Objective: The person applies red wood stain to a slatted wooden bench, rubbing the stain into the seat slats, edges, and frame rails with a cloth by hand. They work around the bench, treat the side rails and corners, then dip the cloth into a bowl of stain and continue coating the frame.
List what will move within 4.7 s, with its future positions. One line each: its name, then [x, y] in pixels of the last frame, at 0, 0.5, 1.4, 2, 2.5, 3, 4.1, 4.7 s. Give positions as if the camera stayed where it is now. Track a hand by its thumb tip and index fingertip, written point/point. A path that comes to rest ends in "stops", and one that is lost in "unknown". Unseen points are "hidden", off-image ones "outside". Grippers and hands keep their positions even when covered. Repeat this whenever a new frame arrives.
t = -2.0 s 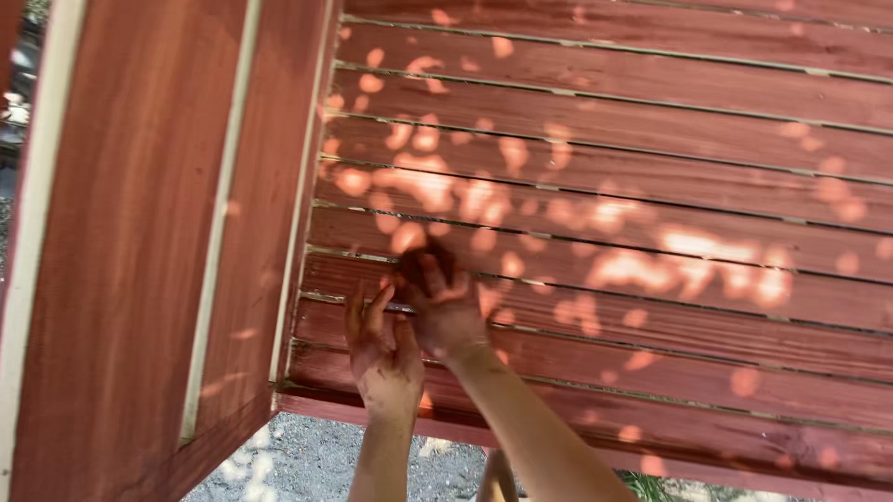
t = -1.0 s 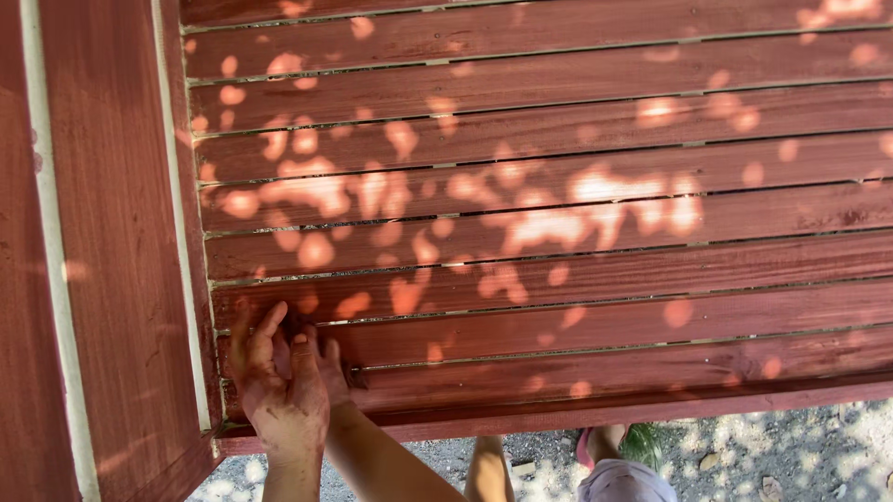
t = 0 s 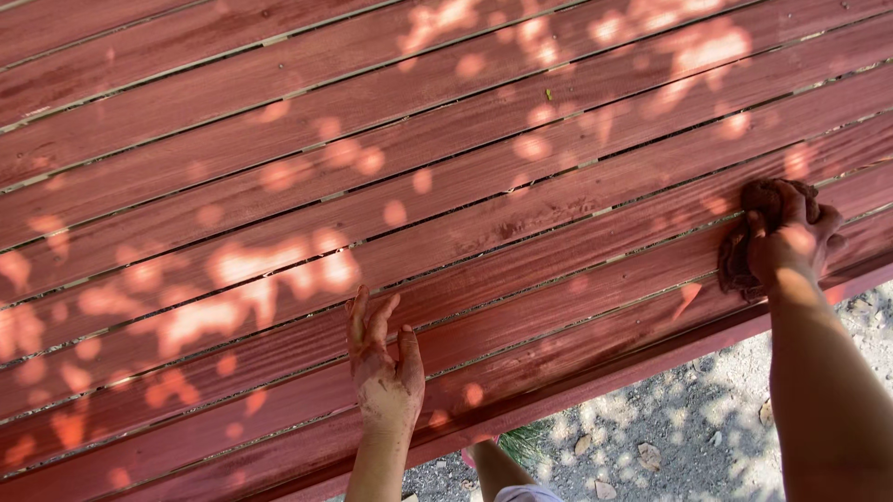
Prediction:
red-stained cloth: [760, 223] [475, 356] [683, 297] [863, 205] [865, 173] [867, 143] [808, 220] outside
left hand: [406, 331]/[397, 301] [323, 352]/[311, 325] [543, 285]/[538, 253] [606, 273]/[598, 249] [585, 230]/[576, 198] [705, 231]/[690, 193] [831, 186]/[810, 150] [773, 190]/[756, 156]
right hand: [750, 225]/[772, 191] [461, 418]/[448, 368] [706, 339]/[667, 335] [850, 232]/[850, 199] [498, 347]/[477, 314] [851, 156]/[864, 128] [804, 264]/[794, 233] [873, 241]/outside

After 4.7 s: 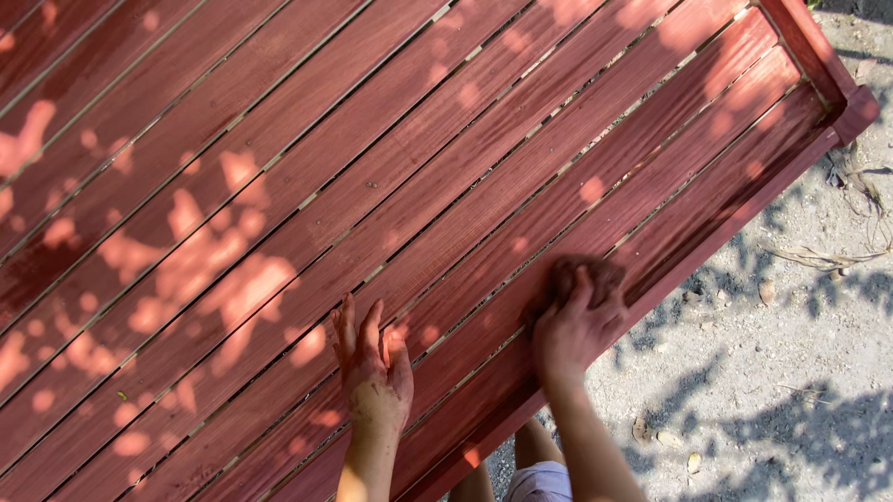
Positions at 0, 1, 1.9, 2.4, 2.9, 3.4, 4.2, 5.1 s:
red-stained cloth: [575, 283] [758, 92] [711, 192] [812, 200] [830, 164] [644, 336] outside [514, 384]
left hand: [398, 334]/[378, 302] [603, 217]/[595, 191] [602, 226]/[588, 195] [625, 203]/[608, 174] [597, 212]/[581, 183] [493, 304]/[474, 275] outside [355, 490]/[320, 479]
right hand: [565, 298]/[582, 266] [743, 112]/[757, 86] [717, 212]/[696, 195] [788, 171]/[788, 161] [801, 148]/[802, 139] [615, 307]/[612, 287] [377, 492]/[390, 470] [493, 379]/[482, 350]

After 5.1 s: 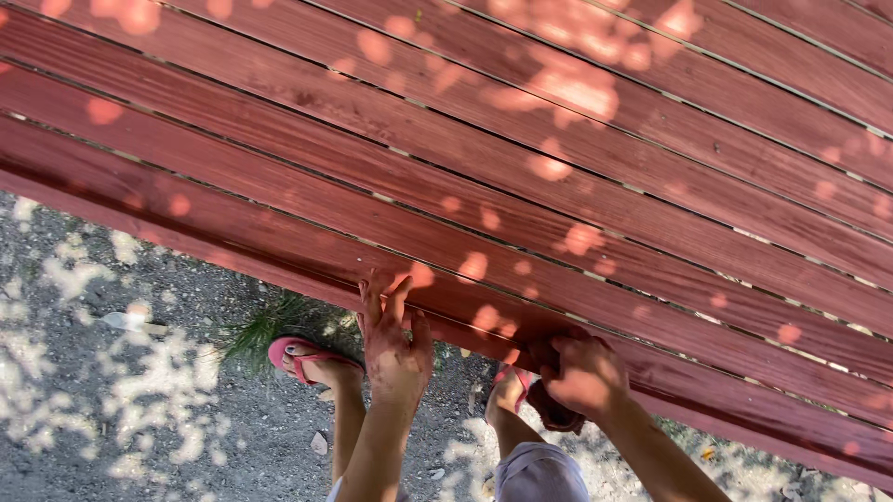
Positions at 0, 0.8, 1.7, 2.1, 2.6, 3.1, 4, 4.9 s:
red-stained cloth: [550, 390] [45, 208] [78, 218] outside outside [9, 196] outside hidden
left hand: [413, 314]/[404, 278] [38, 291]/[15, 259] outside outside outside outside outside unknown
right hand: [544, 371]/[552, 345] [17, 177]/[32, 159] [62, 179]/[78, 165] outside outside [7, 180]/[14, 170] outside/[36, 10] unknown

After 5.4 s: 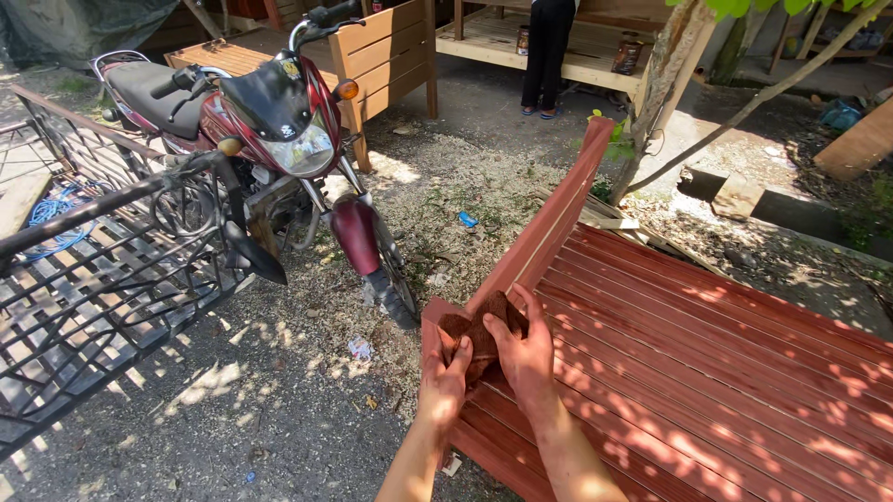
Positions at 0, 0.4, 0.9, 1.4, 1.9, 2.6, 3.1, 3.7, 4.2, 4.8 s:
red-stained cloth: [479, 335] [463, 319] [462, 323] [454, 334] [458, 342] [477, 356] [497, 338] [559, 247] [547, 273] [494, 389]
left hand: [467, 344]/[468, 336] [443, 299]/[436, 298] [447, 303]/[443, 303] [441, 304]/[440, 306] [450, 314]/[448, 313] [468, 324]/[471, 321] [490, 350]/[486, 312] [545, 264]/[550, 235] [522, 287]/[542, 262] [466, 386]/[496, 376]
right hand: [489, 316]/[506, 287] [455, 305]/[475, 289] [459, 304]/[479, 292] [468, 331]/[459, 306] [463, 311]/[479, 300] [478, 341]/[506, 337] [517, 304]/[536, 298] [566, 239]/[584, 236] [554, 262]/[578, 262] [506, 374]/[528, 388]

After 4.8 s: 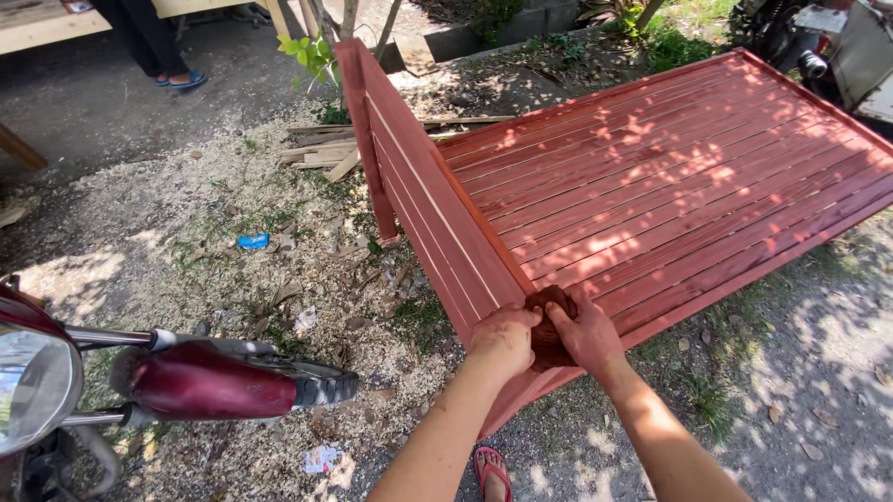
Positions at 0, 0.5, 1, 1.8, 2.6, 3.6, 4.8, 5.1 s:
red-stained cloth: [548, 326] [548, 331] [489, 249] [435, 183] [404, 137] [382, 82] [322, 99] [367, 71]
left hand: [527, 348]/[536, 317] [542, 348]/[532, 304] [484, 265]/[477, 229] [417, 200]/[424, 180] [392, 145]/[400, 126] [373, 88]/[375, 89] [314, 108]/[322, 99] [352, 99]/[362, 79]
right hand: [551, 307]/[561, 299] [541, 316]/[561, 295] [485, 234]/[501, 217] [431, 167]/[451, 159] [403, 125]/[423, 124] [380, 75]/[389, 78] [323, 89]/[332, 83] [357, 56]/[377, 46]

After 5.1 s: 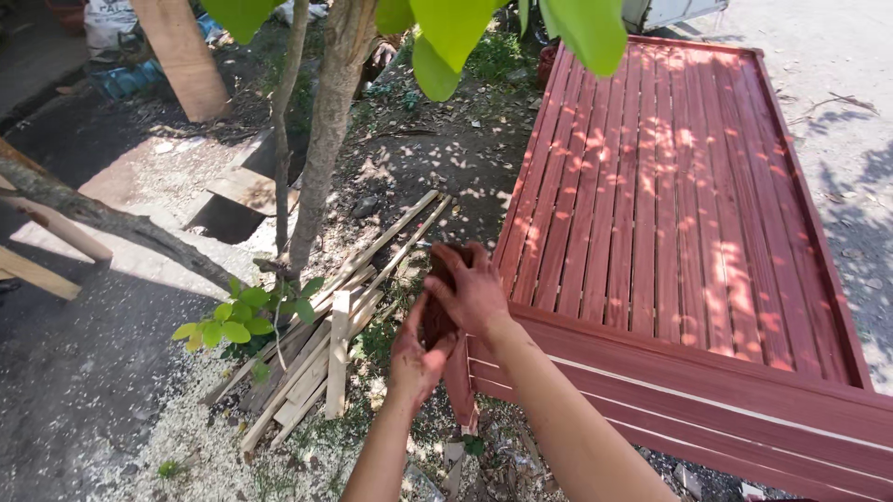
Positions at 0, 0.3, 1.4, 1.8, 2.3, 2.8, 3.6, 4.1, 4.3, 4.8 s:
red-stained cloth: [442, 293] [447, 292] [555, 339] [578, 364] [495, 343] [551, 372] [503, 354] [504, 334] [490, 332] [488, 337]
left hand: [445, 339]/[423, 303] [433, 377]/[429, 337] [457, 309]/[461, 289] [458, 311]/[463, 283] [459, 304]/[465, 282] [460, 312]/[469, 285] [460, 309]/[469, 285] [462, 297]/[469, 283] [458, 296]/[465, 289] [470, 297]/[468, 283]
right hand: [429, 288]/[435, 254] [433, 325]/[435, 278] [547, 373]/[534, 345] [594, 390]/[562, 385] [478, 368]/[466, 356] [555, 389]/[531, 379] [506, 373]/[493, 353] [504, 361]/[489, 347] [487, 361]/[472, 348] [477, 366]/[472, 349]

